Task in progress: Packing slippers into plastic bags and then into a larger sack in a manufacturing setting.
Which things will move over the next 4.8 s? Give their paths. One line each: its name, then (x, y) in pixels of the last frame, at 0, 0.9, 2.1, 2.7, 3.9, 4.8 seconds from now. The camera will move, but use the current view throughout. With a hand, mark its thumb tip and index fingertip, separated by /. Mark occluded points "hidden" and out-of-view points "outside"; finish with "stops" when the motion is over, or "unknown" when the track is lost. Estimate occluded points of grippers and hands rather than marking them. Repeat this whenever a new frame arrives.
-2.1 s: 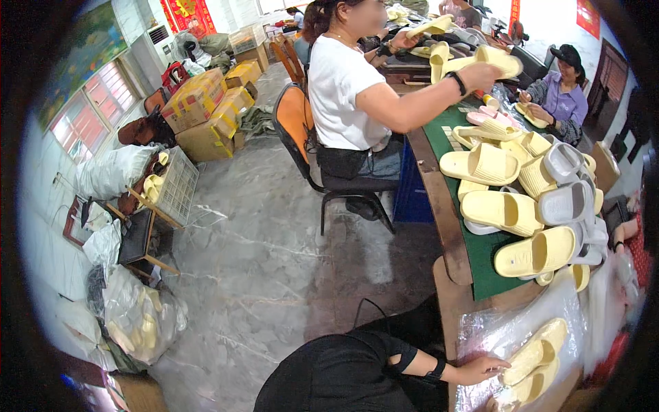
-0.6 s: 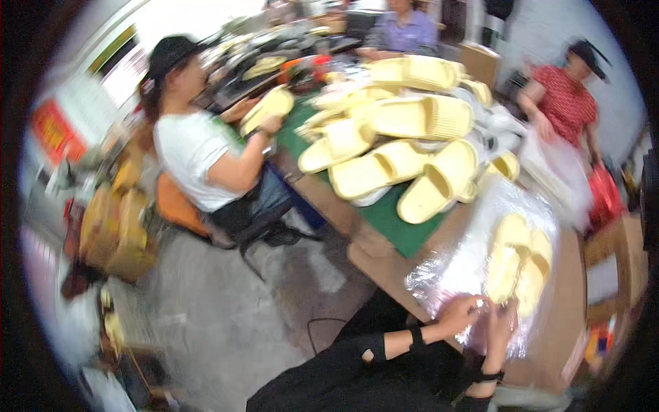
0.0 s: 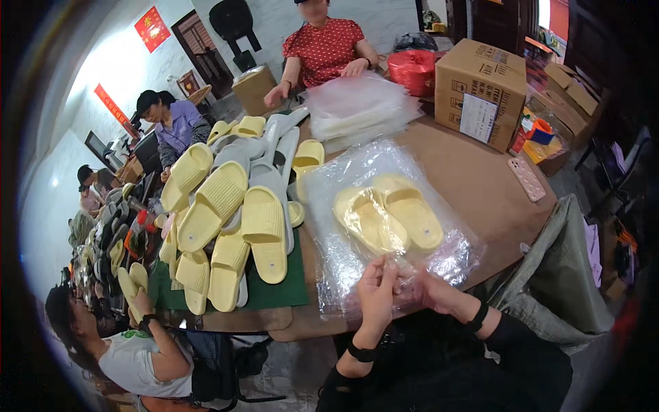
bagged pair of yellow slippers: (388, 214) (452, 160) (454, 172) stops
pair of yellow slippers: (202, 192) (202, 192) (376, 220) (381, 237) (380, 234) (388, 236)
left hand: (391, 266)/(389, 256) (279, 256)/(266, 242) (395, 226)/(389, 195) (370, 219)/(363, 199) (428, 297)/(417, 268) (418, 294)/(407, 276)
right hand: (415, 266)/(394, 271) (479, 185)/(468, 182) (393, 300)/(386, 277) (357, 337)/(348, 317) (385, 245)/(383, 217) (394, 258)/(389, 235)

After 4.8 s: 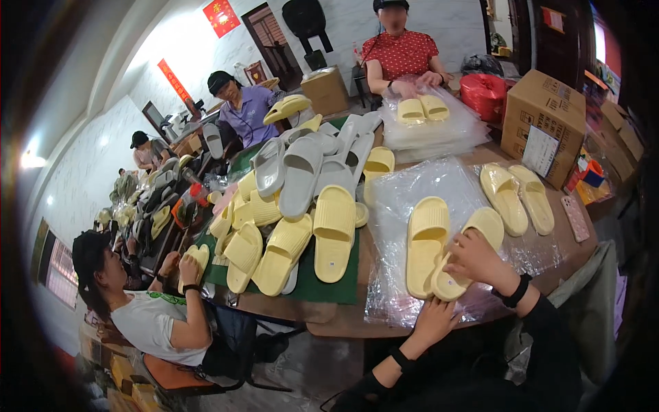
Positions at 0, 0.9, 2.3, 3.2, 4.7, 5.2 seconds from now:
pair of yellow slippers: (449, 249) (446, 228) (490, 314) (479, 290) (451, 228) (447, 247)
left hand: (461, 313)/(455, 293) (469, 304)/(462, 284) (448, 291)/(440, 254) (438, 278)/(440, 257) (449, 280)/(443, 265) (441, 286)/(436, 275)
right hand: (450, 272)/(449, 249) (433, 225)/(442, 211) (510, 320)/(491, 307) (489, 295)/(482, 282) (447, 252)/(456, 230) (481, 293)/(483, 257)

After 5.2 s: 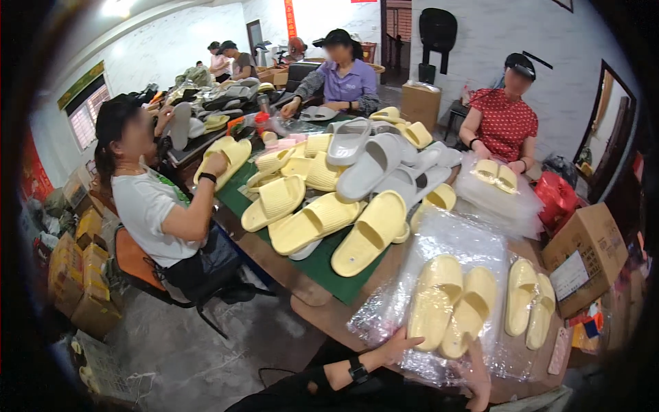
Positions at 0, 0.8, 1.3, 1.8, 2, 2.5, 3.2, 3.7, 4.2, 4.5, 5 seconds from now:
pair of yellow slippers: (451, 307) (453, 285) (452, 287) (454, 305) (490, 288) (538, 278) stops
pair of yellow slippers: (343, 228) (343, 228) (343, 228) (343, 228) (343, 228) (343, 228) (377, 249) (384, 244) (453, 292) (450, 299) (450, 299)
clear plastic bag: (443, 294) (449, 287) (449, 291) (452, 301) (479, 290) (542, 290) stops
left hand: (424, 336)/(425, 325) (428, 338)/(432, 327) (437, 340)/(445, 334) (447, 370)/(450, 366) (447, 371)/(456, 365) (380, 265)/(363, 242) (384, 247)/(379, 222) (396, 263)/(394, 238) (462, 299)/(458, 271) (436, 345)/(446, 318) (416, 362)/(426, 351)
right hand: (452, 363)/(472, 335) (433, 344)/(437, 336) (436, 368)/(424, 358) (459, 344)/(451, 344) (493, 336)/(491, 329) (500, 346)/(503, 334) (405, 350)/(412, 333) (405, 350)/(413, 330) (400, 355)/(407, 338) (402, 358)/(410, 338) (437, 350)/(439, 347)

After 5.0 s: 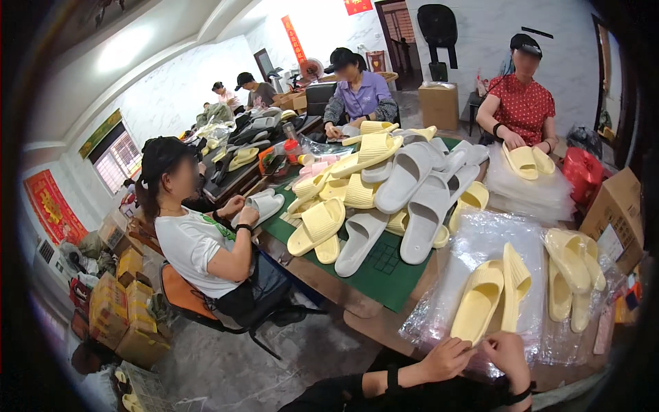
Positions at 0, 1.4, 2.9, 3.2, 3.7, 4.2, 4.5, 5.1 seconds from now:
pair of yellow slippers: (494, 295) (493, 297) (480, 367) (476, 370) (477, 379) (479, 367) (488, 361) (513, 334)
left hand: (467, 359)/(475, 347) (471, 370)/(486, 350) (462, 343)/(469, 332) (457, 342)/(465, 330) (452, 341)/(461, 313) (456, 316)/(464, 302) (463, 313)/(469, 296) (487, 333)/(501, 310)
right hand: (486, 345)/(488, 342) (483, 304)/(489, 276) (497, 385)/(488, 355) (494, 386)/(484, 358) (498, 393)/(489, 371) (499, 392)/(489, 368) (515, 378)/(506, 358) (505, 353)/(513, 327)

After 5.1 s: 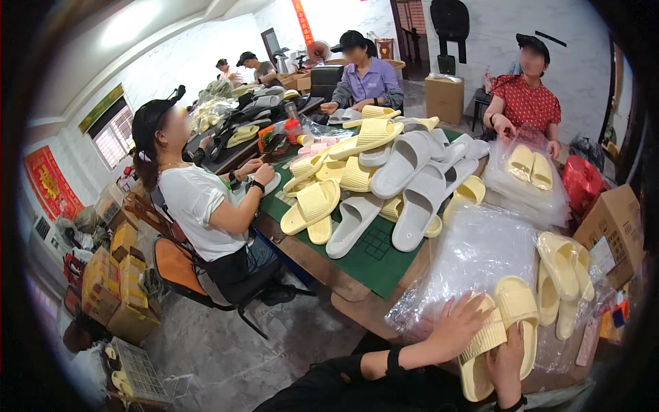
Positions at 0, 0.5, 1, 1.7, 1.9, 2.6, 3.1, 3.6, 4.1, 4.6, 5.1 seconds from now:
pair of yellow slippers: (498, 332) (497, 287) (486, 294) (480, 295) (469, 293) (477, 291) (477, 287) (497, 307) (573, 242) (582, 264) (571, 261)
clear plastic bag: (479, 278) (484, 281) (482, 289) (480, 287) (476, 285) (476, 287) (477, 288) (498, 302) (571, 246) (580, 273) (570, 274)
left hand: (472, 328)/(488, 306) (480, 367)/(504, 352) (461, 331)/(457, 305) (455, 322)/(455, 313) (444, 318)/(446, 309) (440, 321)/(442, 317) (445, 319)/(447, 307) (480, 356)/(481, 337) (461, 345)/(473, 330) (456, 349)/(463, 335) (452, 350)/(463, 334)
right hand: (489, 350)/(499, 325) (487, 307)/(501, 289) (476, 329)/(494, 306) (476, 329)/(495, 312) (467, 329)/(476, 317) (464, 333)/(468, 336) (438, 358)/(436, 355) (477, 350)/(478, 332) (558, 299)/(570, 287) (590, 309)/(586, 292) (489, 331)/(499, 315)

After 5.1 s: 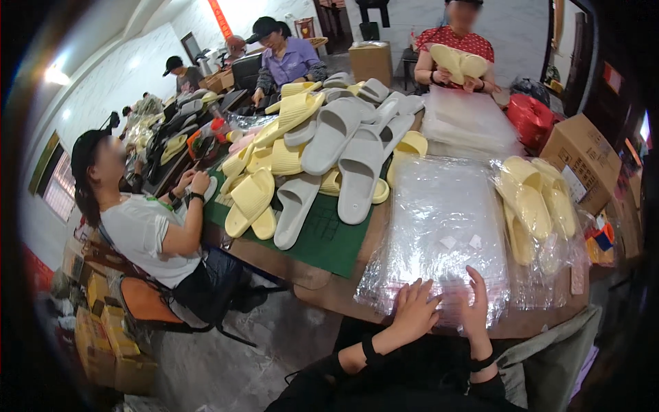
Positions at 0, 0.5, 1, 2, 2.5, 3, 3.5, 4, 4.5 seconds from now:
pair of yellow slippers: (251, 205) (251, 205) (264, 206) (421, 224) (415, 241) (415, 244) (442, 234) (457, 214) (446, 218)
left hand: (436, 312)/(442, 295) (319, 230)/(303, 216) (267, 203)/(260, 200) (449, 233)/(444, 211) (432, 270)/(427, 251) (423, 252)/(414, 239) (438, 239)/(430, 239) (459, 267)/(455, 246) (435, 294)/(438, 278)
right hand: (469, 286)/(475, 267) (429, 305)/(433, 283) (423, 303)/(432, 277) (420, 304)/(431, 279) (420, 303)/(431, 283) (420, 304)/(430, 283) (417, 305)/(427, 285) (417, 305)/(426, 288) (455, 282)/(456, 259)

